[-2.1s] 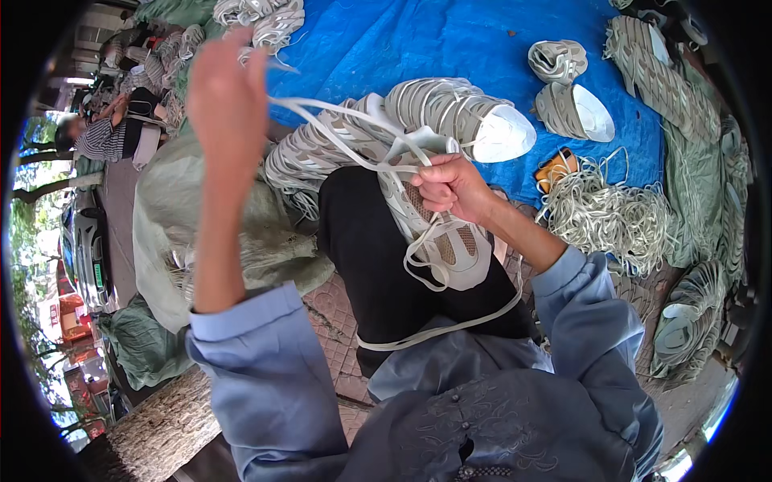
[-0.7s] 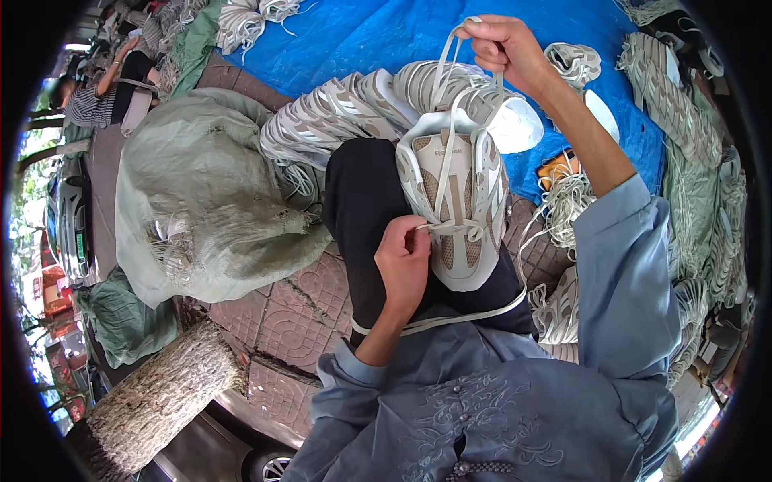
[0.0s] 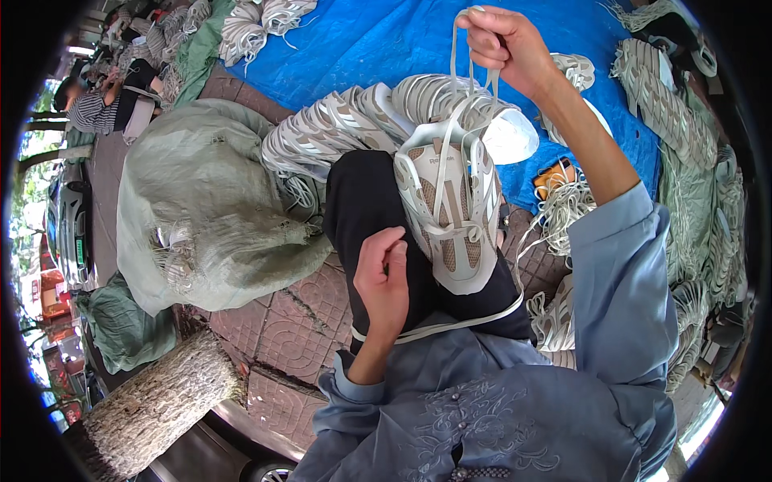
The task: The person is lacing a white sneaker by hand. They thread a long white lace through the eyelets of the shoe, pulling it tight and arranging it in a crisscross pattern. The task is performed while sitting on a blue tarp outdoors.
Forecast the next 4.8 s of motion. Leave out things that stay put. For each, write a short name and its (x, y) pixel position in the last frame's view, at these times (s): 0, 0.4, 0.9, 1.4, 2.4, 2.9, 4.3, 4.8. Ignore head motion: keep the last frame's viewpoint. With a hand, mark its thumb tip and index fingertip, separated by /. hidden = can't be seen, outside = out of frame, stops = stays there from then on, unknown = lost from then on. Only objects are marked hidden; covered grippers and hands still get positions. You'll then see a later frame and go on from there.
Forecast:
white and beige sneaker upper: (449, 206) (451, 206) (453, 205) (464, 203) (450, 210) stops
long white shoelace: (443, 171) (444, 170) (445, 171) (457, 164) (441, 192) stops
left hand: (405, 247)/(398, 228) (431, 249)/(436, 240) (417, 237)/(419, 230) (424, 169)/(413, 138) (409, 111)/(428, 122) (415, 112)/(433, 124) stops
right hand: (474, 12)/(464, 29) (451, 16)/(445, 33) outside/(471, 3) outside (485, 221)/(488, 218) (483, 217)/(482, 210) (474, 226)/(478, 226) (478, 225)/(483, 217)

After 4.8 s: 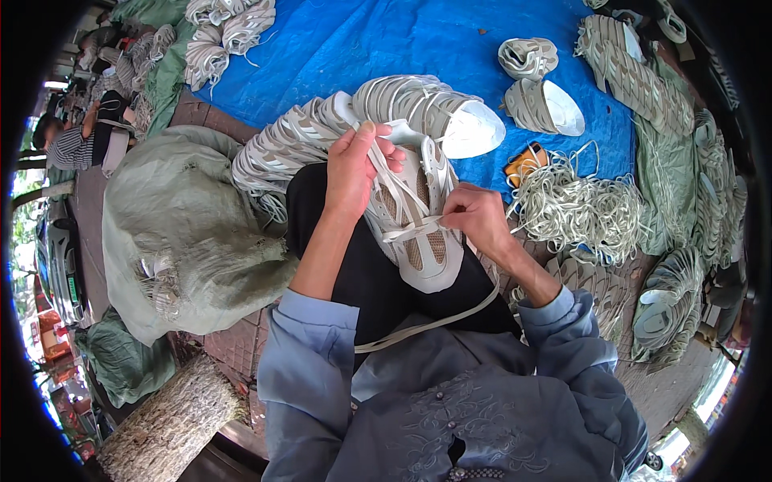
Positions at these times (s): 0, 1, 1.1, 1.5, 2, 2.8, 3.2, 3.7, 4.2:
long white shoelace: (404, 199) (404, 195) (404, 195) (391, 181) (407, 159) (410, 180) (402, 200) (403, 182) (381, 198)
left hand: (367, 123)/(387, 131) (358, 122)/(379, 128) (349, 121)/(370, 126) (355, 71)/(358, 79) (413, 34)/(418, 51) (379, 232)/(388, 214) (385, 222)/(392, 211) (381, 200)/(394, 180) (372, 158)/(377, 183)
right hand: (444, 223)/(448, 214) (452, 197)/(447, 193) (452, 205)/(450, 199) (437, 218)/(439, 209) (417, 175)/(409, 159) (401, 134)/(413, 137) (376, 173)/(389, 175) (365, 124)/(375, 126) (312, 121)/(317, 120)

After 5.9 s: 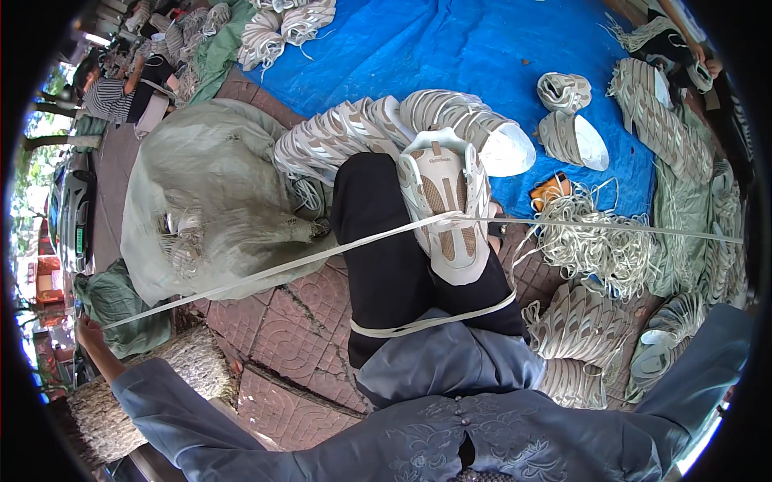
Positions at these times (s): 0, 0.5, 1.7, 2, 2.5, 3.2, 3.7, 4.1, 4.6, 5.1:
long white shoelace: (449, 217) (447, 217) (433, 233) (431, 236) (431, 244) (425, 238) (424, 236) (427, 233) (430, 232) (434, 216)
left hand: (77, 311)/(81, 308) (283, 214)/(296, 217) (419, 232)/(419, 231) (417, 231)/(416, 230) (419, 239)/(425, 222) (410, 230)/(408, 215) (409, 232)/(403, 227) (410, 230)/(403, 228) (410, 226)/(409, 224) (371, 161)/(390, 168)

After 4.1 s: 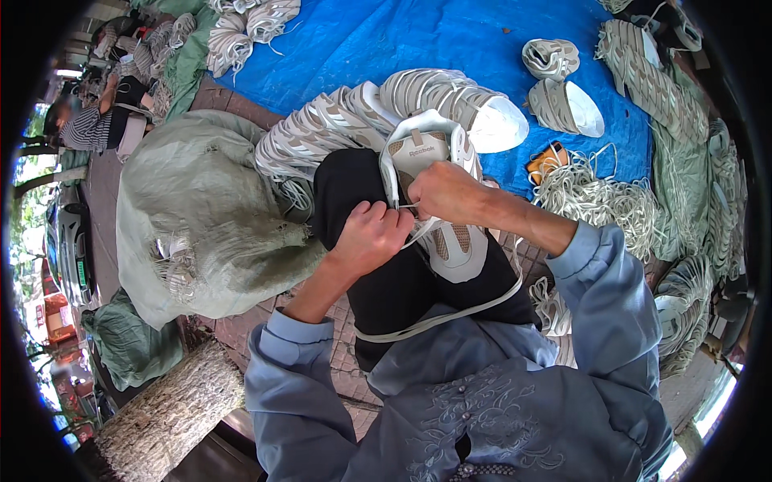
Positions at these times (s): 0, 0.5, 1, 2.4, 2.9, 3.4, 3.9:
long white shoelace: (422, 227) (425, 225) (428, 213) (455, 211) (459, 210) stops
left hand: (403, 225)/(396, 224) (403, 221)/(401, 220) (349, 163)/(372, 168) (449, 183)/(442, 188) (457, 189)/(455, 194) (458, 191)/(466, 189) (453, 193)/(454, 194)
right hand: (427, 210)/(426, 206) (427, 205)/(427, 202) (465, 203)/(471, 199) (470, 210)/(473, 209) (466, 209)/(473, 208) (463, 213)/(470, 207) (476, 201)/(476, 184)

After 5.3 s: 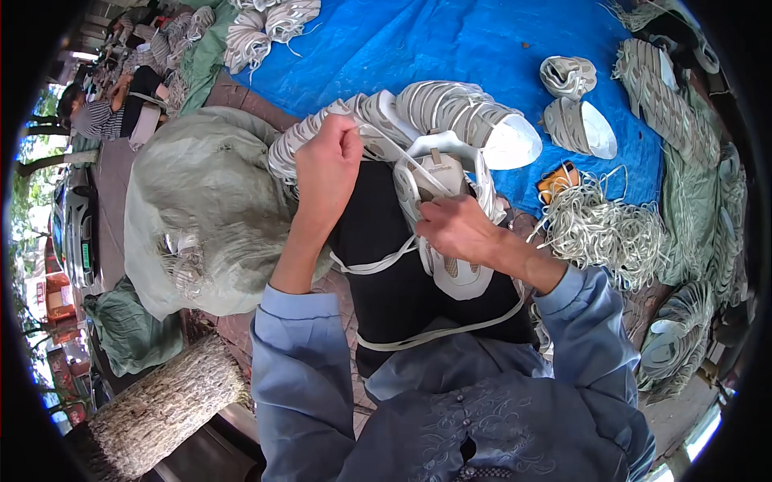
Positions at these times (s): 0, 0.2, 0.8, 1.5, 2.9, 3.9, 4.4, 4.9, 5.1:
long white shoelace: (417, 223) (438, 218) (450, 215) (452, 217) (449, 218) (452, 218) (446, 215) (450, 219) (449, 223)
left hand: (349, 131)/(348, 131) (251, 142)/(250, 144) (319, 210)/(316, 190) (436, 249)/(440, 234) (414, 221)/(413, 224) (429, 229)/(430, 223) (421, 220)/(423, 210) (428, 206)/(425, 206) (431, 202)/(425, 201)
right hand: (435, 232)/(426, 224) (475, 183)/(466, 177) (574, 128)/(571, 113) (471, 210)/(465, 200) (495, 184)/(500, 184) (523, 141)/(519, 140) (489, 136)/(488, 129) (485, 243)/(487, 239) (492, 240)/(492, 237)

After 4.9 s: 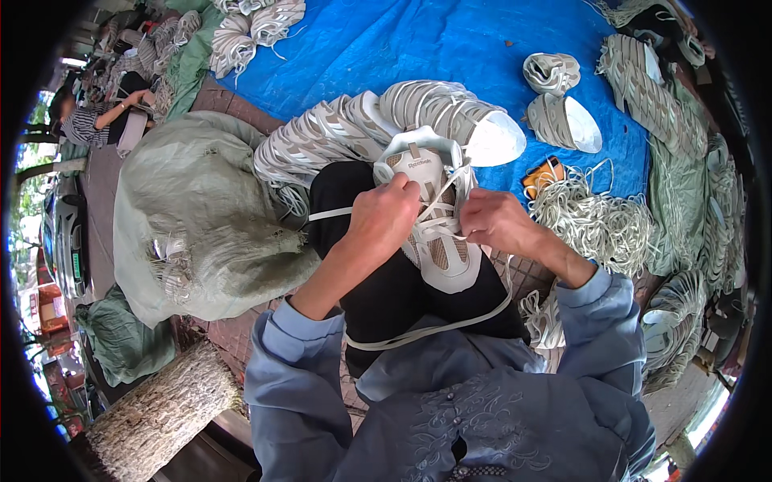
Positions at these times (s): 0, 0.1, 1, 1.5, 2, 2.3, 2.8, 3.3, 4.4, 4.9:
long white shoelace: (434, 214) (434, 219) (423, 215) (423, 211) (419, 218) (428, 225) (408, 212) (434, 216) (437, 211) (440, 218)
left hand: (413, 202)/(409, 202) (415, 197)/(409, 197) (299, 220)/(305, 204) (308, 216)/(309, 208) (255, 229)/(258, 218) (177, 268)/(197, 298) (206, 184)/(200, 208) (388, 242)/(382, 210) (238, 187)/(249, 171) (103, 292)/(107, 288)
right hand: (471, 237)/(473, 233) (478, 234)/(478, 231) (460, 214)/(442, 192) (473, 174)/(470, 171) (492, 158)/(480, 137) (481, 164)/(472, 146) (435, 214)/(432, 207) (486, 197)/(478, 180) (606, 107)/(598, 85) (727, 129)/(722, 121)

